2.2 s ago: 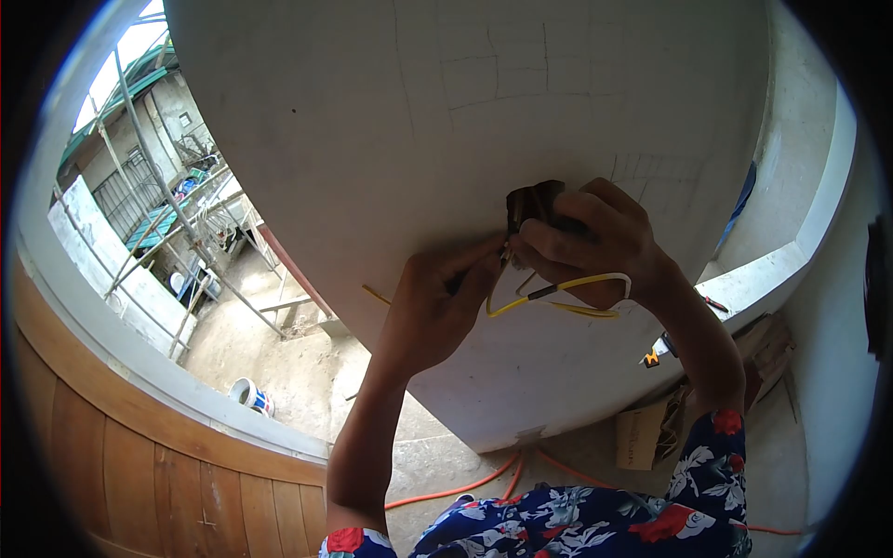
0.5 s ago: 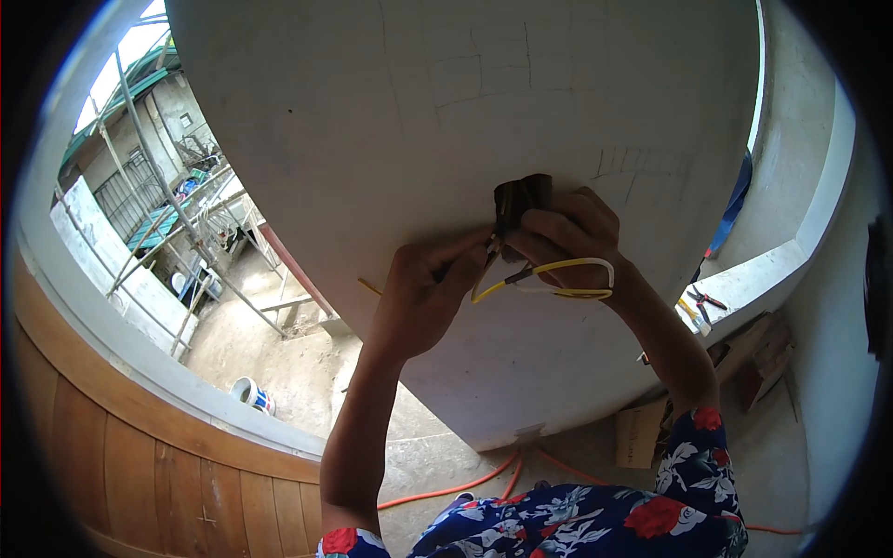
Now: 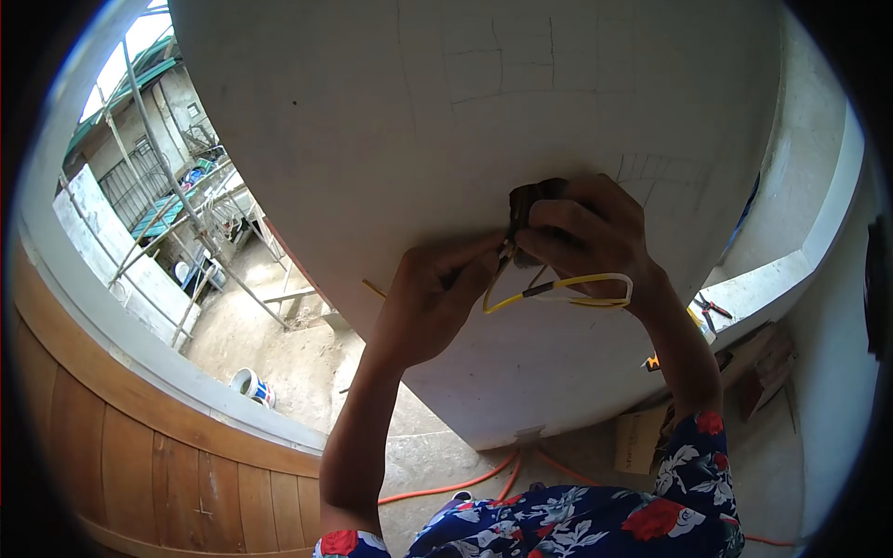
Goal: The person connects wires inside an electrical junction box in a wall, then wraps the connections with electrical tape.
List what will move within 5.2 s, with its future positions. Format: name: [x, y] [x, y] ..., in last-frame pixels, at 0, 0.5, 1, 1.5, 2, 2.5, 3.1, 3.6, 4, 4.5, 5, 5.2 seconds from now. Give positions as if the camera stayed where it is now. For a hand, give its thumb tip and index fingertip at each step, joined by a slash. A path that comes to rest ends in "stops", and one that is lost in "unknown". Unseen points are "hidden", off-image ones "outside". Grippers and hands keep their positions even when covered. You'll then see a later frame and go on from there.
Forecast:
black electrical tape roll: hidden hidden hidden hidden hidden hidden [516, 320] [506, 339] [526, 345] [548, 323] [584, 338] [568, 339]
yellow wire with black tape bands: [377, 292] [373, 300] [368, 305] [361, 308] [366, 316] [367, 286] [497, 302] [500, 293] [516, 316] [512, 357] [548, 351] [532, 354]
left hand: [490, 255]/[499, 237] [488, 263]/[500, 243] [487, 259]/[502, 245] [493, 254]/[509, 241] [498, 280]/[502, 254] [475, 289]/[470, 258] [468, 300]/[463, 296] [475, 295]/[461, 302] [487, 298]/[492, 314] [490, 355]/[481, 319] [494, 336]/[491, 338] [466, 353]/[469, 351]
right hand: [532, 251]/[526, 240] [524, 247]/[528, 238] [544, 225]/[545, 213] [528, 245]/[512, 232] [530, 254]/[516, 237] [772, 277]/[821, 218] [485, 309]/[472, 294] [491, 294]/[477, 291] [501, 316]/[491, 297] [518, 321]/[513, 315] [562, 336]/[559, 336] [552, 335]/[551, 339]

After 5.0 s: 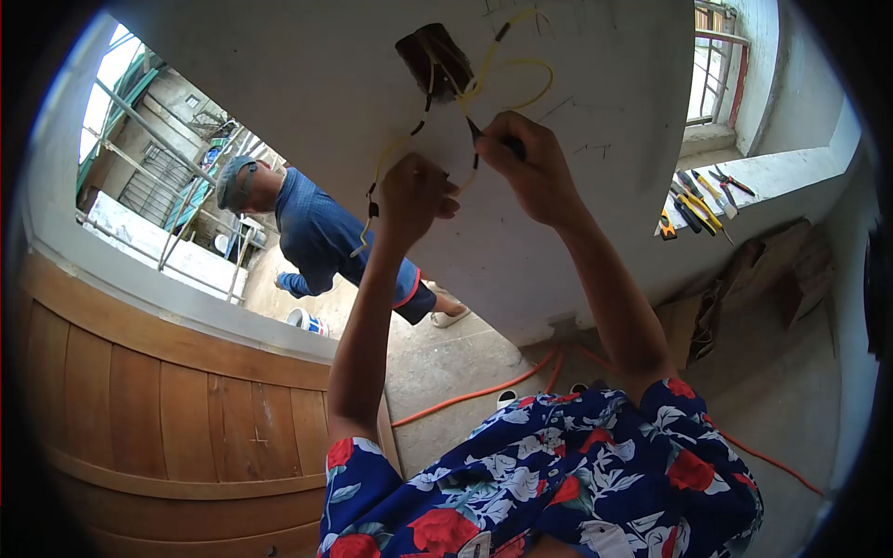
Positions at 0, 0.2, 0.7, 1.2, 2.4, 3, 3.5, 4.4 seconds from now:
black electrical tape roll: [511, 148] [500, 154] [575, 312] hidden [519, 314] [517, 334] [464, 352] [342, 114]
yellow wire with black tape bands: [474, 163] [460, 169] [349, 138] [349, 138] [349, 138] [349, 138] [349, 138] [343, 88]
left hand: [440, 171]/[441, 174] [421, 193]/[424, 191] [521, 326]/[528, 330] [532, 349]/[538, 351] [498, 325]/[506, 315] [499, 337]/[500, 324] [415, 358]/[415, 349] [319, 98]/[330, 71]
right hand: [481, 146]/[487, 152] [477, 150]/[484, 158] [563, 311]/[564, 309] [536, 357]/[538, 356] [519, 328]/[521, 319] [515, 360]/[523, 346] [469, 379]/[473, 362] [344, 125]/[335, 140]

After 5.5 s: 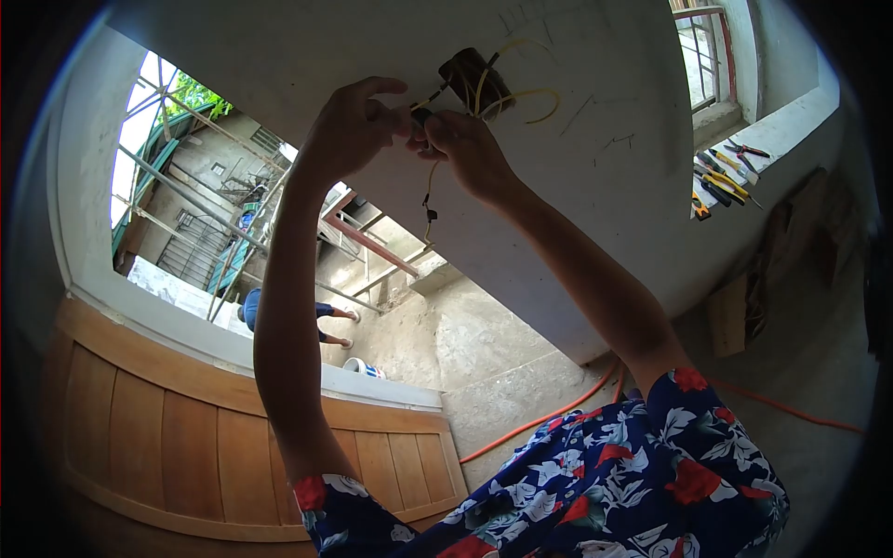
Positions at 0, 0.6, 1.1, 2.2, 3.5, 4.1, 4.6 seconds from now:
black electrical tape roll: [423, 123] [425, 121] [429, 127] [437, 132] [446, 134] [403, 106] [453, 140]
yellow wire with black tape bands: [416, 106] [421, 109] [418, 108] [424, 109] [438, 110] [440, 106] [441, 114]
left hand: [402, 114]/[403, 92] [403, 122]/[421, 109] [395, 121]/[409, 104] [406, 121]/[418, 104] [415, 117]/[417, 120] [430, 113]/[440, 140] [428, 124]/[430, 147]
right hand: [428, 118]/[409, 134] [434, 119]/[417, 136] [442, 116]/[433, 141] [449, 117]/[445, 143] [441, 149]/[460, 141] [432, 79]/[439, 67] [446, 143]/[459, 144]

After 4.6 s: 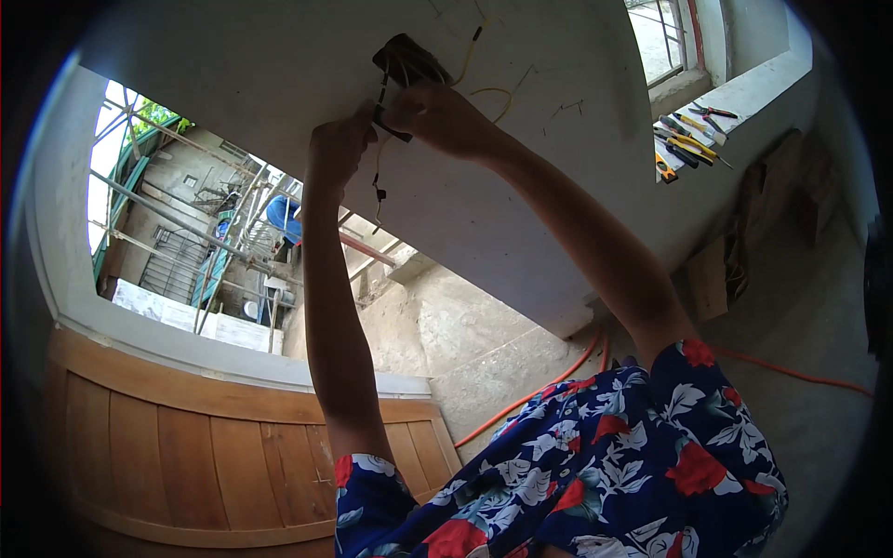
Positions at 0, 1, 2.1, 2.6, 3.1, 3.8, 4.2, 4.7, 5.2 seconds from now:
black electrical tape roll: [392, 124] hidden hidden hidden [465, 182] [475, 214] [471, 211] [476, 209] [481, 219]
yellow wire with black tape bands: [380, 100] [395, 101] [376, 116] [385, 147] [400, 167] [390, 164] [398, 166] stops
left hand: [368, 112]/[373, 134] [398, 111]/[393, 123] [369, 115]/[384, 129] [397, 176]/[402, 161] [441, 206]/[443, 193] [438, 158]/[462, 152] [445, 148]/[466, 155] [457, 166]/[472, 170] [453, 168]/[470, 169]
right hand: [385, 127]/[400, 127] [394, 126]/[397, 138] [605, 345]/[600, 346] [587, 286]/[583, 290] [439, 178]/[444, 182] [480, 163]/[480, 195] [472, 169]/[480, 200] [477, 169]/[480, 196] [483, 173]/[490, 203]

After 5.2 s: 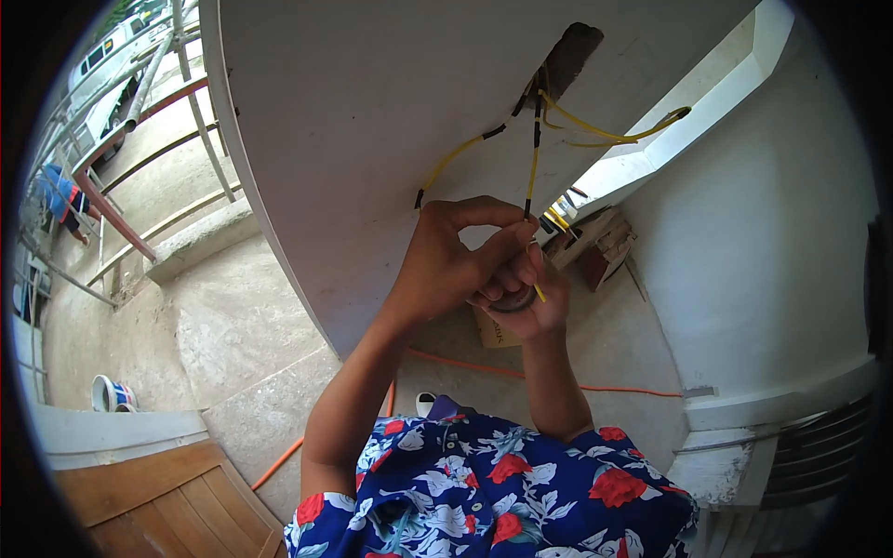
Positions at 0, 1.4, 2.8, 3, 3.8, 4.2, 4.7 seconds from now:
black electrical tape roll: [512, 296] [501, 274] [518, 274] [522, 275] [511, 271] [501, 289] [502, 262]
yellow wire with black tape bands: [527, 208] [541, 210] [474, 110] stops
long yellow wire with white tip and taped splice: [437, 167] [437, 167] [449, 215] [453, 218] [448, 214] [456, 211] [462, 226]
left hand: [527, 225]/[525, 229] [571, 77]/[528, 78] [478, 269]/[457, 225] [484, 270]/[464, 225] [469, 272]/[458, 257] [460, 262]/[458, 267] [456, 267]/[472, 287]
right hand: [542, 241]/[531, 280] [479, 262]/[475, 273] [501, 263]/[485, 258] [506, 267]/[489, 260] [483, 263]/[488, 262] [487, 266]/[489, 259] [479, 268]/[467, 263]

